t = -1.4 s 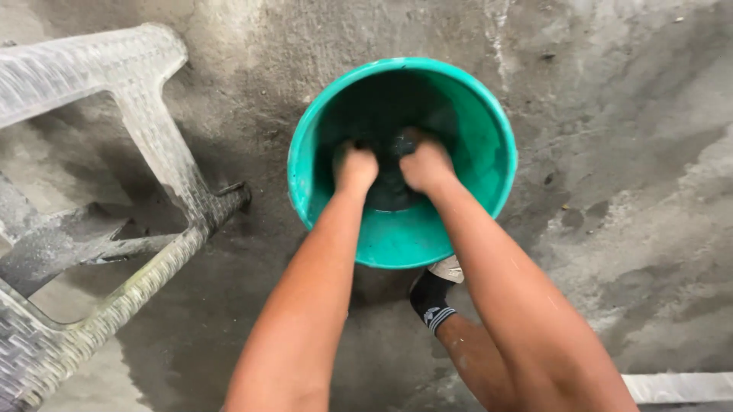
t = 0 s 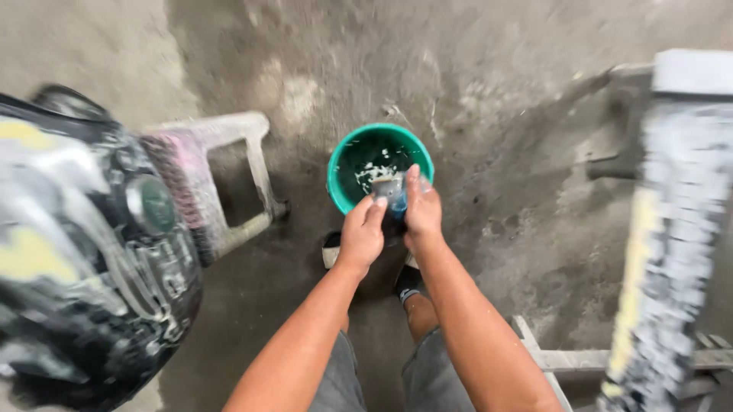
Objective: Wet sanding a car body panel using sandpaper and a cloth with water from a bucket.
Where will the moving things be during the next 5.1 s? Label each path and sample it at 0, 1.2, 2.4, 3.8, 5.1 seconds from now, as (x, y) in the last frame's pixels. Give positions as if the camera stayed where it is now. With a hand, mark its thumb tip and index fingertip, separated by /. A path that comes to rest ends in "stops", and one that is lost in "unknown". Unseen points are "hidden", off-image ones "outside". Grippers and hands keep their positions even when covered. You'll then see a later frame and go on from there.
dark sandpaper pad: (387, 187) (658, 391) (586, 314) (678, 313) (699, 279)
blue cloth: (397, 206) outside hidden outside outside
left hand: (381, 200)/(387, 205) (665, 407)/(669, 381) (595, 321)/(593, 299) (639, 337)/(686, 328) (669, 325)/(705, 279)
right hand: (415, 169)/(397, 175) outside (719, 293)/(728, 287) outside outside

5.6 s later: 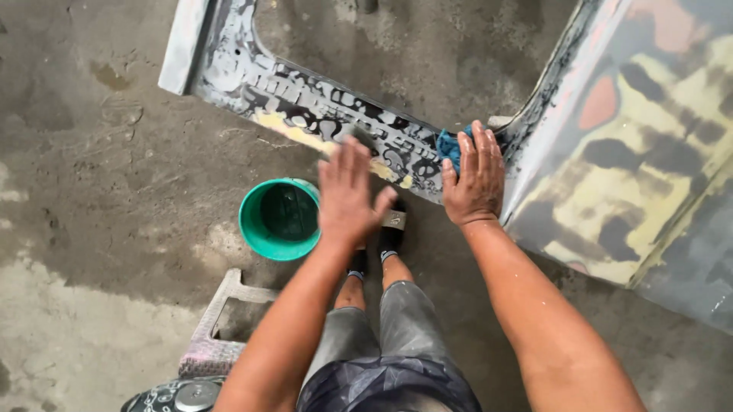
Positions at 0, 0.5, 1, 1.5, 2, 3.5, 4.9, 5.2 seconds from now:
dark sandpaper pad: (359, 144) (407, 186) (398, 163) (351, 140) (356, 146) (344, 139) (421, 168) (435, 171)
blue cloth: (455, 145) (457, 151) (461, 151) (457, 151) (458, 151) (457, 153) (522, 174) (593, 188)
left hand: (393, 190)/(359, 145) (432, 240)/(428, 190) (409, 207)/(397, 162) (391, 195)/(370, 149) (394, 191)/(366, 153) (375, 176)/(344, 138) (447, 214)/(423, 171) (456, 229)/(450, 185)
right hand: (446, 163)/(462, 134) (452, 164)/(471, 134) (451, 168)/(467, 140) (451, 166)/(465, 140) (453, 166)/(465, 140) (452, 168)/(465, 144) (527, 195)/(520, 178) (580, 208)/(599, 192)

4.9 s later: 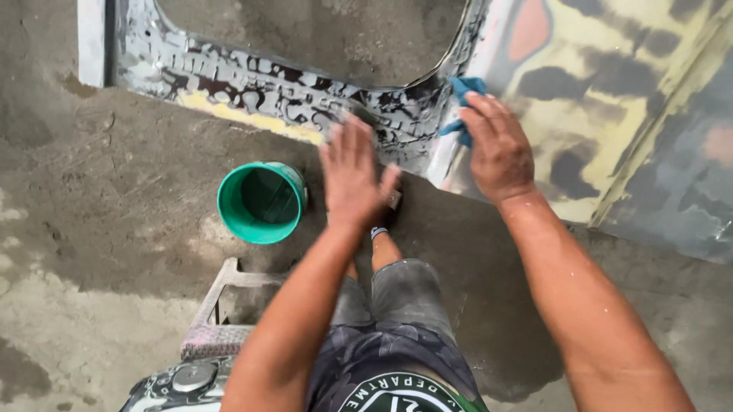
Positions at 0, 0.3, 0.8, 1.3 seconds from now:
dark sandpaper pad: (360, 119) (377, 120) (425, 158) (503, 73)
blue cloth: (464, 105) (550, 109) (550, 112) (553, 116)
left hand: (397, 165)/(362, 122) (411, 180)/(395, 132) (422, 201)/(430, 160) (507, 127)/(503, 79)
right hand: (472, 129)/(461, 111) (539, 134)/(557, 113) (520, 144)/(551, 116) (526, 148)/(556, 118)

